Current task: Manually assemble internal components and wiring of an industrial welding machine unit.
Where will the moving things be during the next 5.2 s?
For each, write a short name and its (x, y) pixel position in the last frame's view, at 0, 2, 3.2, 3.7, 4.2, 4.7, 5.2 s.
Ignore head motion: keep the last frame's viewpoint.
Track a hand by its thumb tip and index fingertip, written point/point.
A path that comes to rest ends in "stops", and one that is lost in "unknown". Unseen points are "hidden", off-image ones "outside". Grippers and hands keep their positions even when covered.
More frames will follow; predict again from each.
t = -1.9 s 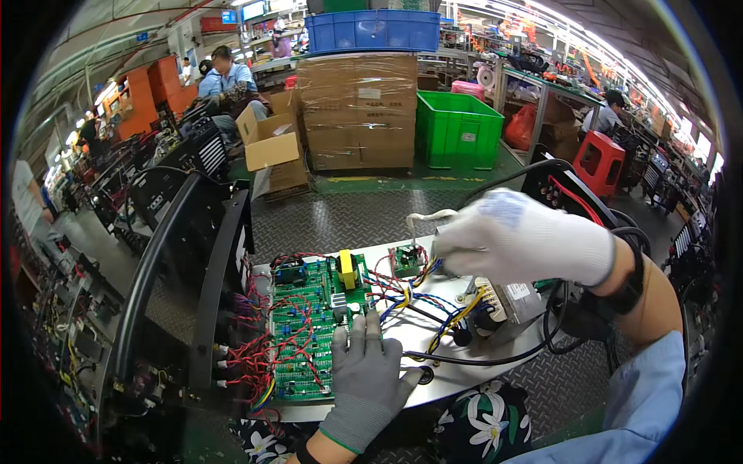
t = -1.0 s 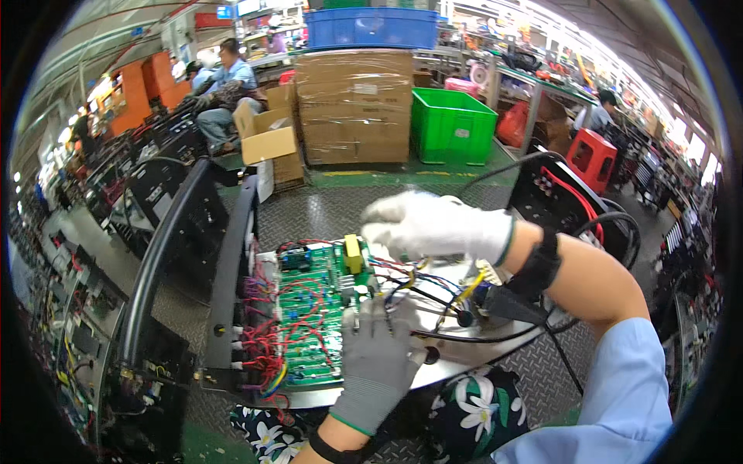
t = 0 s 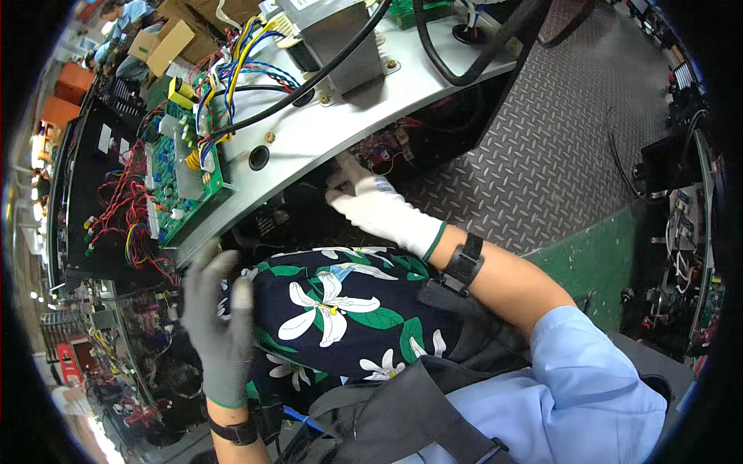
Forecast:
left hand: (240, 285)/(230, 256) (284, 168)/(277, 152) (309, 105)/(300, 105) (307, 111)/(307, 104) (314, 102)/(302, 107) (329, 116)/(313, 108) (311, 239)/(310, 221)
right hand: (331, 198)/(335, 153) (373, 168)/(366, 157) (335, 176)/(326, 165) (347, 175)/(344, 150) (333, 164)/(330, 142) (362, 181)/(358, 168) (373, 180)/(376, 181)

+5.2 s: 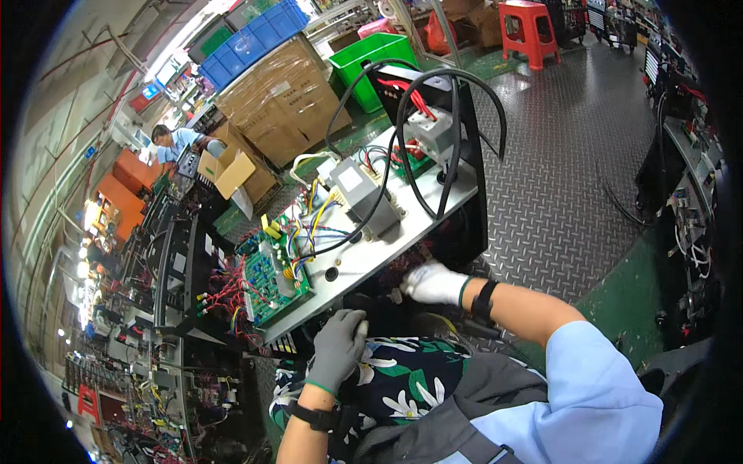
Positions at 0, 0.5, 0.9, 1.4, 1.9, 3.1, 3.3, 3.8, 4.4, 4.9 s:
left hand: (364, 325)/(363, 315) (376, 310)/(370, 294) (374, 288)/(361, 281) (373, 282)/(369, 289) (393, 285)/(385, 298) (352, 253)/(353, 238) (349, 259)/(350, 243) (391, 294)/(378, 281) (359, 323)/(364, 322) (381, 323)/(380, 329)
right hand: (408, 289)/(411, 290) (387, 281)/(384, 287) (380, 274)/(373, 266) (387, 280)/(377, 271) (388, 285)/(381, 278) (387, 266)/(382, 268) (398, 278)/(392, 274) (390, 275)/(379, 272) (375, 278)/(359, 276) (383, 277)/(366, 279)

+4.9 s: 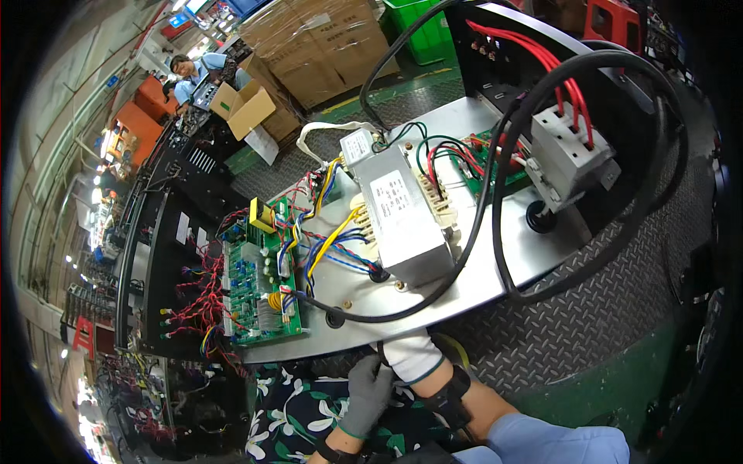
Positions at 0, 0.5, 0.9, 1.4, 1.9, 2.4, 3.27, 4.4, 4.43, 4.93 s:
open welding machine chassis: (371, 273) (371, 273) (371, 273) (371, 273) (371, 273) (371, 273) (371, 273) (371, 273) (371, 273) (330, 324)
left hand: (388, 362)/(386, 365) (391, 334)/(388, 333) (414, 299)/(416, 295) (424, 300)/(425, 295) (416, 302)/(416, 307) (408, 316)/(409, 308) (423, 312)/(420, 302) (399, 336)/(397, 323) (397, 346)/(396, 330) (220, 344)/(176, 335)
right hand: (405, 299)/(383, 298) (415, 312)/(404, 311) (430, 298)/(426, 305) (441, 306)/(443, 301) (436, 323)/(433, 314) (436, 310)/(428, 292) (428, 295)/(423, 287) (436, 304)/(425, 290) (441, 299)/(429, 285) (510, 294)/(480, 288)

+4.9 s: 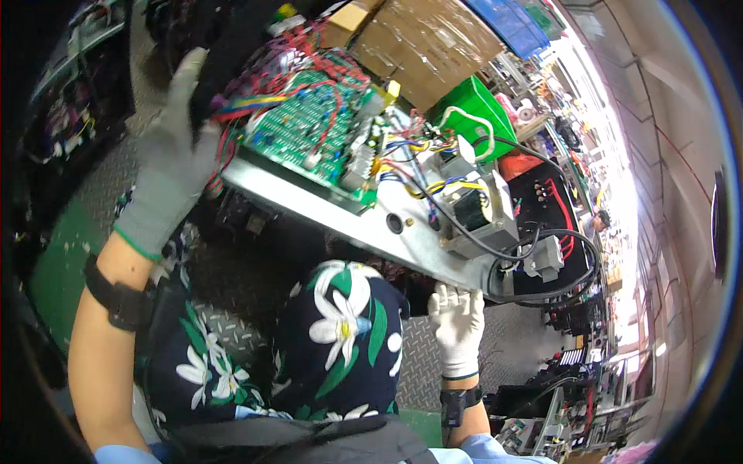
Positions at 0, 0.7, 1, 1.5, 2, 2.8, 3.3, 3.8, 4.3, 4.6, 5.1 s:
open welding machine chassis: (401, 226) (369, 213) (380, 177) (392, 173) (381, 180) (330, 225) stops
left hand: (211, 124)/(199, 48) (197, 102)/(204, 49) (153, 113)/(153, 85) (239, 48)/(235, 27) (266, 35)/(263, 24) (281, 81)/(299, 61) (364, 208)/(371, 191) (370, 166)/(369, 163) (373, 186)/(374, 174) (370, 190)/(375, 185) (370, 197)/(371, 194)
right hand: (482, 293)/(465, 280) (490, 276)/(477, 270) (507, 215)/(495, 211) (508, 191)/(498, 195) (507, 183)/(500, 186) (369, 191)/(371, 180) (383, 175)/(384, 170) (389, 173)/(386, 175) (393, 177)/(395, 178) (383, 180)/(383, 183) (379, 186)/(381, 188)

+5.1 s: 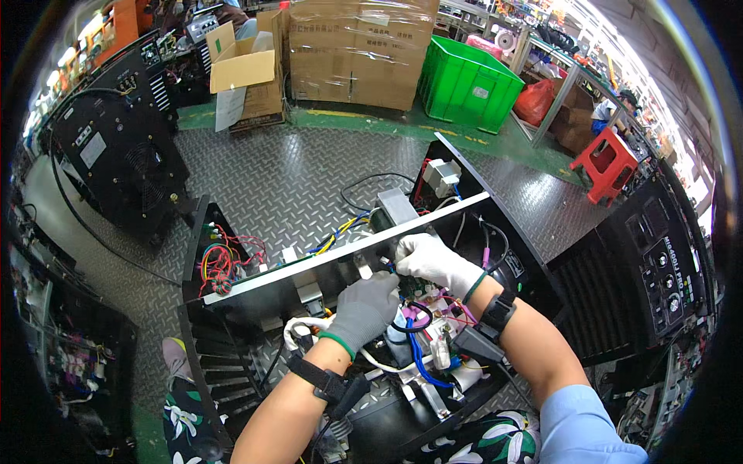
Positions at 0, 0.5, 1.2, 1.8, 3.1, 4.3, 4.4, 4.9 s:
black cable with white connector: (418, 327) (418, 327) (418, 327) (417, 313) (447, 292) (549, 232) (512, 227) (370, 268)
left hand: (393, 294)/(395, 282) (387, 272)/(377, 255) (402, 281)/(376, 258) (389, 276)/(385, 258) (400, 298)/(396, 286) (329, 276)/(332, 255) (329, 273)/(332, 249) (337, 277)/(331, 243)
right hand: (398, 270)/(402, 268) (397, 260)/(395, 249) (401, 250)/(404, 245) (400, 249)/(402, 246) (446, 252)/(441, 279) (405, 239)/(391, 227) (402, 235)/(386, 225) (347, 284)/(358, 281)

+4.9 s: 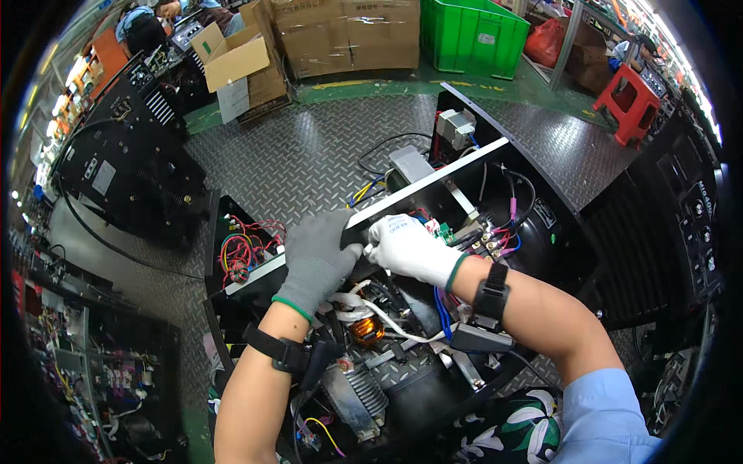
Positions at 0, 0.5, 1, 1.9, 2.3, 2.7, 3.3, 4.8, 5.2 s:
black cable with white connector: (362, 238) (358, 231) (360, 227) (383, 230) (373, 239) (374, 239) (380, 243) stops
left hand: (352, 249)/(342, 215) (350, 235)/(336, 222) (350, 232)/(339, 219) (360, 236)/(356, 222) (356, 205)/(350, 207) (289, 188)/(274, 186) (274, 190)/(262, 183) (210, 243)/(200, 243) (198, 228)/(195, 226)
right hand: (364, 255)/(376, 250) (367, 242)/(378, 239) (366, 236)/(376, 236) (390, 238)/(400, 229) (396, 240)/(405, 237) (412, 247)/(406, 236) (461, 343)/(467, 327) (494, 384)/(490, 366) (492, 385)/(481, 376)

